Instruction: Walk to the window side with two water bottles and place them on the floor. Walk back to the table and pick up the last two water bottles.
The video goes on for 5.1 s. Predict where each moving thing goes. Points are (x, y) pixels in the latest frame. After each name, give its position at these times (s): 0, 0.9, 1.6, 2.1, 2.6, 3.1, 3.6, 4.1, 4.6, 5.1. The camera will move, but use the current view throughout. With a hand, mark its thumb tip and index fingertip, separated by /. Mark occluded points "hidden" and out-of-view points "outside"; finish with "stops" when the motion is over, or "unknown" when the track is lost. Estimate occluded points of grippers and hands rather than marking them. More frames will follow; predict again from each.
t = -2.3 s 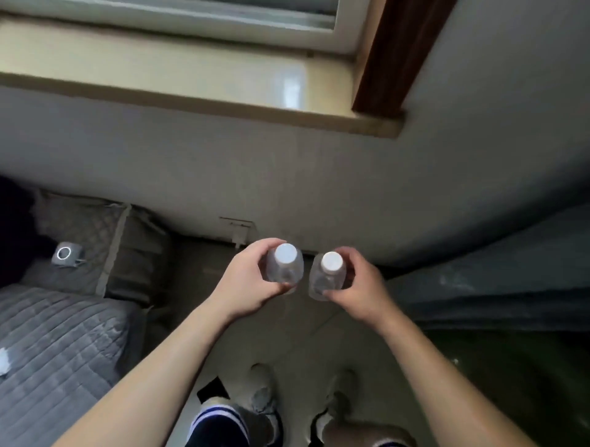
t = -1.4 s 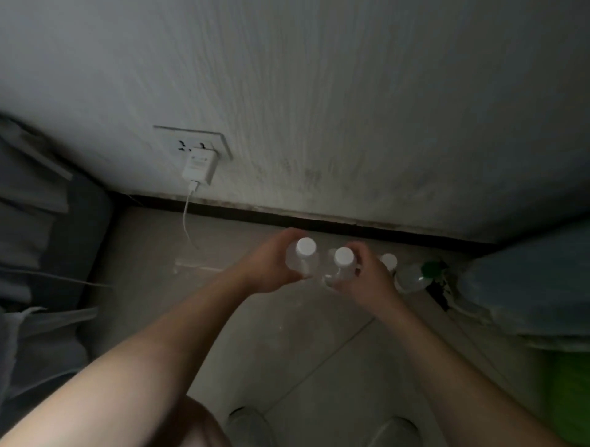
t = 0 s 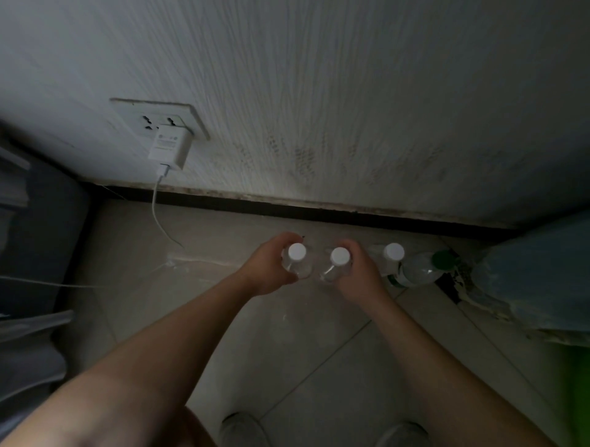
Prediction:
left hand: (300, 278)/(300, 241) (302, 265)/(287, 209) unknown
right hand: (323, 274)/(336, 244) (349, 272)/(370, 214) unknown

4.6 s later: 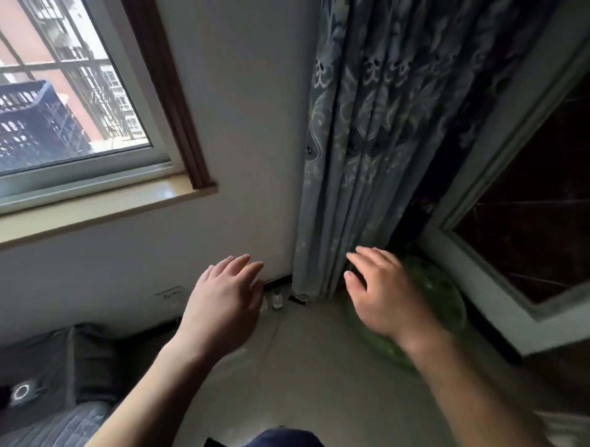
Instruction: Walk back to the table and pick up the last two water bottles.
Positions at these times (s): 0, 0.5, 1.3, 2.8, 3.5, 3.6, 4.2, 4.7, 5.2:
left hand: (258, 283)/(259, 266) (433, 384)/(416, 350) outside unknown
right hand: (347, 268)/(349, 250) (589, 414)/(561, 366) outside unknown

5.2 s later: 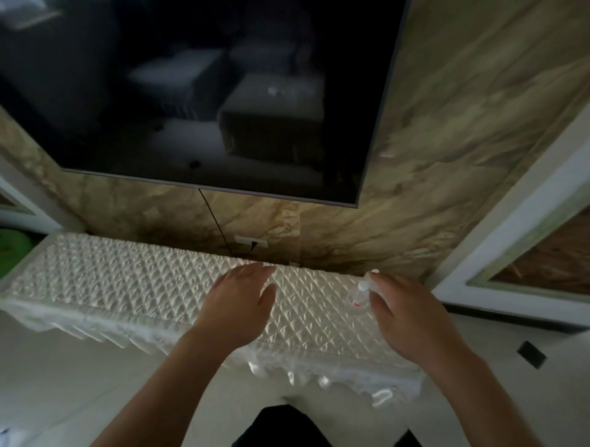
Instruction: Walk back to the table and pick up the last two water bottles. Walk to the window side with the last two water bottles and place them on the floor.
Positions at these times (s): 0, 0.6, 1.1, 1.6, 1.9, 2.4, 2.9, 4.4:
clear water bottle with white cap: (360, 295) (360, 295) (360, 295) (360, 295) (360, 295) (360, 295) (360, 295) (350, 283)
clear water bottle with white cap: (372, 277) (372, 277) (372, 277) (372, 277) (372, 277) (372, 277) (372, 277) (384, 260)
left hand: (271, 282)/(273, 263) (311, 236)/(310, 224) (319, 232)/(316, 222) (385, 244)/(366, 231) (399, 254)/(369, 241) (386, 280)/(354, 266) (376, 294)/(347, 285) (366, 280)/(344, 273)
right hand: (373, 290)/(368, 274) (397, 248)/(396, 238) (404, 238)/(399, 228) (448, 235)/(436, 225) (435, 245)/(423, 232) (393, 272)/(387, 253) (374, 290)/(373, 267) (384, 270)/(378, 251)

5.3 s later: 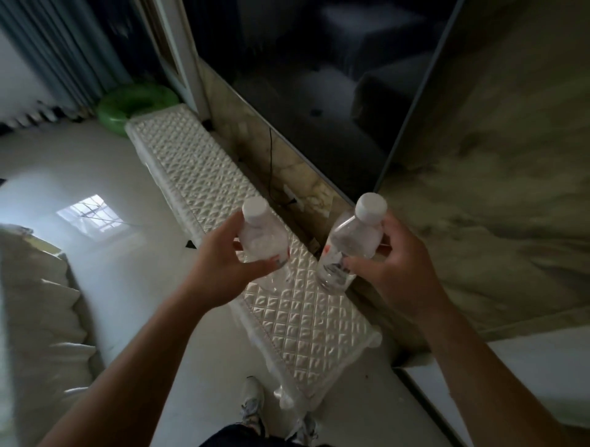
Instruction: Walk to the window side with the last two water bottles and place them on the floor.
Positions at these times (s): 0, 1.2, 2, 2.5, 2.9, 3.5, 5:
clear water bottle with white cap: (265, 244) outside outside outside outside outside outside
clear water bottle with white cap: (350, 245) outside outside outside outside outside outside
left hand: (286, 260)/(270, 217) outside outside outside outside outside outside
right hand: (344, 260)/(354, 218) (7, 280)/(18, 222) outside outside outside outside outside

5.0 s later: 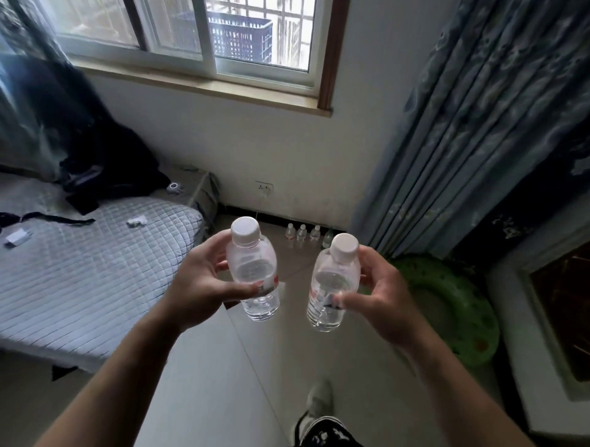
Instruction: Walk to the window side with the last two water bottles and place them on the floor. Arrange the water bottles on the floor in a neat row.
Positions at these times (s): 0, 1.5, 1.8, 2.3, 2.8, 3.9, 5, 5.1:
clear water bottle with white cap: (254, 270) (243, 114) (251, 131) (261, 189) (265, 222) (267, 231) stops
clear water bottle with white cap: (334, 283) (268, 124) (272, 141) (277, 195) (276, 224) stops
left hand: (265, 289)/(262, 233) (243, 121)/(246, 105) (252, 134)/(255, 124) (258, 193)/(264, 183) (263, 224)/(266, 216) (266, 231)/(269, 225) (280, 209)/(281, 200) (285, 208)/(287, 199)
right hand: (333, 300)/(336, 253) (270, 132)/(270, 117) (273, 148)/(273, 135) (274, 198)/(278, 191) (272, 227)/(276, 220) (272, 233)/(276, 227) (288, 211)/(292, 205) (294, 210)/(297, 204)

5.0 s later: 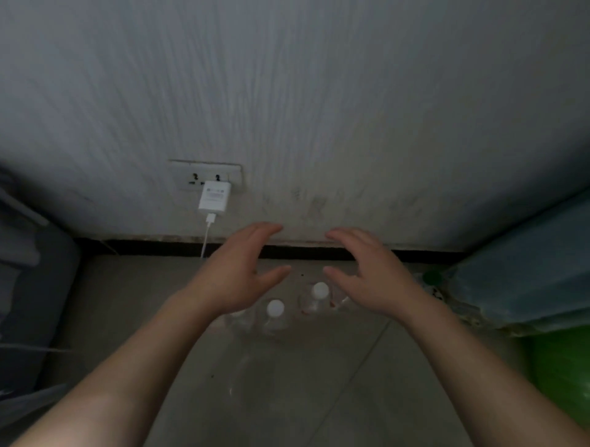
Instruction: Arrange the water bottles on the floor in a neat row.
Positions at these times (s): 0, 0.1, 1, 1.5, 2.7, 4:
clear water bottle with white cap: (385, 286) (385, 286) (385, 286) (385, 286) (388, 269) (392, 265)
clear water bottle with green cap: (431, 280) (431, 280) (431, 280) (431, 280) (421, 282) (418, 264)
left hand: (291, 265)/(283, 221) (313, 259)/(306, 216) (481, 261)/(463, 231) (438, 273)/(432, 248) (398, 263)/(398, 251) (399, 257)/(405, 246)
right hand: (323, 267)/(326, 233) (347, 262)/(348, 229) (467, 275)/(453, 249) (466, 279)/(457, 255) (431, 269)/(416, 259) (427, 255)/(421, 245)

